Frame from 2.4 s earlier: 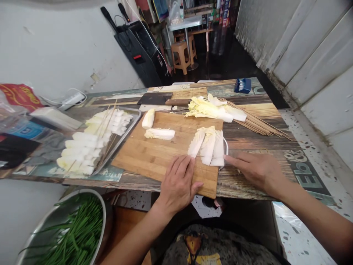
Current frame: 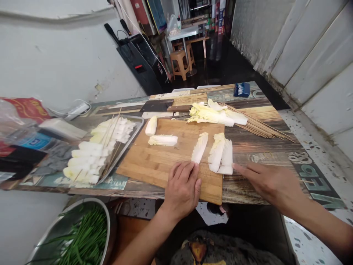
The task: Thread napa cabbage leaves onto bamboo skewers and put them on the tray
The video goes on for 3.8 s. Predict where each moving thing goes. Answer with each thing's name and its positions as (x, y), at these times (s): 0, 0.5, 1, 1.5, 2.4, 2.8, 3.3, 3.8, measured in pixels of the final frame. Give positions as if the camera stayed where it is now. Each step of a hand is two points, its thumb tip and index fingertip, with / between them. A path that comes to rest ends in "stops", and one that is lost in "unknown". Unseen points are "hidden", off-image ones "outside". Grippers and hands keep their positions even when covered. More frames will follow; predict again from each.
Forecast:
bamboo skewer with cabbage leaves: (221, 155) (221, 157) (221, 156) (215, 153) (213, 191) (215, 198) (284, 169) (341, 146)
napa cabbage leaf: (200, 148) (200, 149) (199, 148) (199, 148) (189, 184) (193, 192) hidden hidden
left hand: (198, 179)/(201, 166) (199, 180)/(201, 167) (199, 179)/(201, 166) (198, 179)/(201, 166) (193, 171)/(201, 160) (202, 176)/(206, 169) (197, 141)/(200, 138) (237, 126)/(228, 120)
right hand: (249, 173)/(233, 167) (257, 179)/(234, 170) (255, 179)/(233, 171) (240, 172)/(224, 166) (252, 193)/(235, 183) (251, 197)/(234, 186) unknown

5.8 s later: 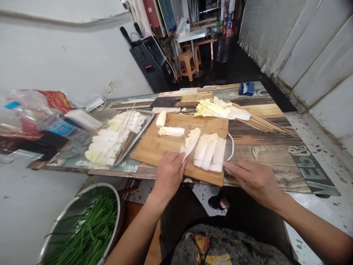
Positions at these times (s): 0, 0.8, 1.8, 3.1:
left hand: (185, 160)/(187, 155) (186, 160)/(188, 156) (187, 167)/(190, 161) (186, 170)/(191, 160)

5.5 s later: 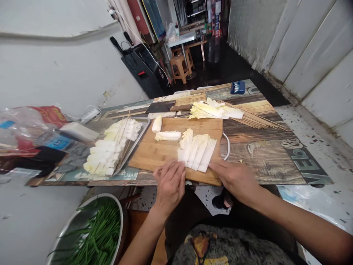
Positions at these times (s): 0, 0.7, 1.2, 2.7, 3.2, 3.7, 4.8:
bamboo skewer with cabbage leaves: (200, 152) (199, 143) (192, 182) hidden (47, 131) (102, 143) (107, 148)
napa cabbage leaf: (185, 146) (172, 141) (163, 191) hidden hidden hidden hidden
left hand: (182, 172)/(186, 164) (168, 158)/(157, 135) (178, 156)/(188, 153) (119, 178)/(127, 166) (54, 207)/(62, 196) (87, 166)/(81, 155) (193, 126)/(196, 123)
right hand: (218, 170)/(210, 168) (244, 142)/(234, 145) (238, 165)/(229, 168) unknown

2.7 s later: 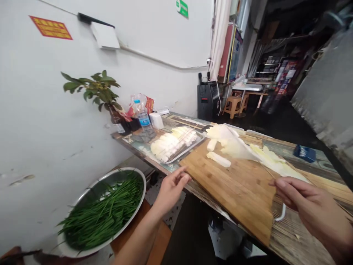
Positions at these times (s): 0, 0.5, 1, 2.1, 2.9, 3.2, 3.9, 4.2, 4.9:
bamboo skewer with cabbage leaves: hidden (161, 117) (171, 137) (170, 141) stops
bamboo skewer: hidden hidden hidden hidden hidden (324, 167) (270, 192) (272, 202) (283, 209)
napa cabbage leaf: hidden hidden hidden hidden hidden hidden (243, 190) (241, 192) (251, 207)
left hand: (188, 173)/(187, 165) (140, 164)/(139, 158) (160, 148)/(160, 138) (254, 166)/(256, 165) (288, 154)/(280, 155) (275, 190)/(267, 194) (246, 189)/(241, 187) (256, 186)/(246, 180) (268, 196)/(258, 192)

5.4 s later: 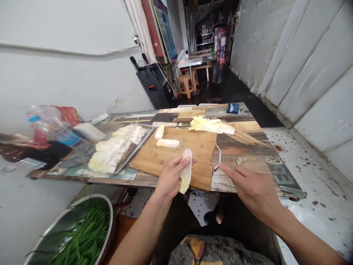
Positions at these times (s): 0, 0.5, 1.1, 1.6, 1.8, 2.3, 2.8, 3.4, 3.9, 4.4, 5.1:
bamboo skewer: (207, 161) (210, 162) (215, 169) (226, 213) (230, 240) (233, 258) (233, 260) (222, 219) (232, 187) (250, 193) (237, 164)
napa cabbage leaf: (186, 171) (187, 172) (190, 175) (209, 221) (209, 241) outside outside (197, 216) (247, 201) (263, 207) (246, 178)
left hand: (193, 157)/(193, 158) (194, 159)/(195, 160) (200, 163)/(200, 164) (208, 218)/(217, 208) (208, 237)/(217, 225) (214, 250)/(228, 259) (213, 250)/(217, 252) (206, 219)/(211, 212) (214, 165)/(218, 160) (221, 125)/(218, 125) (201, 135)/(200, 133)
right hand: (236, 175)/(221, 165) (237, 174)/(223, 164) (237, 170)/(223, 166) (257, 218)/(235, 208) (266, 256)/(238, 234) (267, 264)/(238, 240) outside/(235, 245) (242, 227)/(226, 222) (273, 211)/(258, 196) (288, 222)/(275, 202) (268, 188)/(257, 175)

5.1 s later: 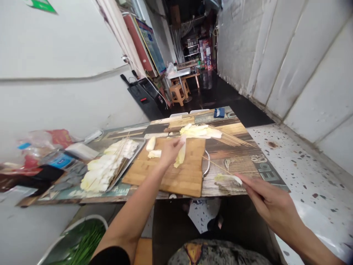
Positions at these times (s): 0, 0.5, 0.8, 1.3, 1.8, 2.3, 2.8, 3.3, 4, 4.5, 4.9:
bamboo skewer: (220, 167) (212, 171) (207, 175) (206, 173) (209, 175) (212, 177) (214, 179) (213, 179) (204, 176) (218, 155) (218, 161)
napa cabbage leaf: (228, 180) (222, 180) (216, 184) (217, 184) (218, 187) (219, 193) (223, 197) (221, 195) (208, 190) (220, 169) (220, 175)
napa cabbage leaf: (181, 151) (181, 168) (178, 173) (179, 173) (180, 174) (180, 174) (183, 172) (184, 172) (200, 192) (216, 166) (217, 172)
left hand: (187, 143)/(187, 141) (185, 157)/(185, 156) (182, 164)/(182, 164) (183, 164)/(184, 164) (184, 165)/(185, 164) (186, 167)/(187, 167) (186, 168)/(187, 168) (188, 170)/(189, 171) (206, 179)/(206, 180) (173, 157)/(176, 156) (184, 145)/(179, 147)
right hand: (248, 187)/(237, 176) (241, 189)/(228, 178) (235, 191)/(222, 179) (236, 191)/(223, 179) (238, 194)/(225, 181) (238, 193)/(227, 184) (239, 193)/(228, 183) (238, 192)/(227, 182) (221, 185)/(209, 178) (238, 173)/(231, 169) (237, 178)/(231, 174)

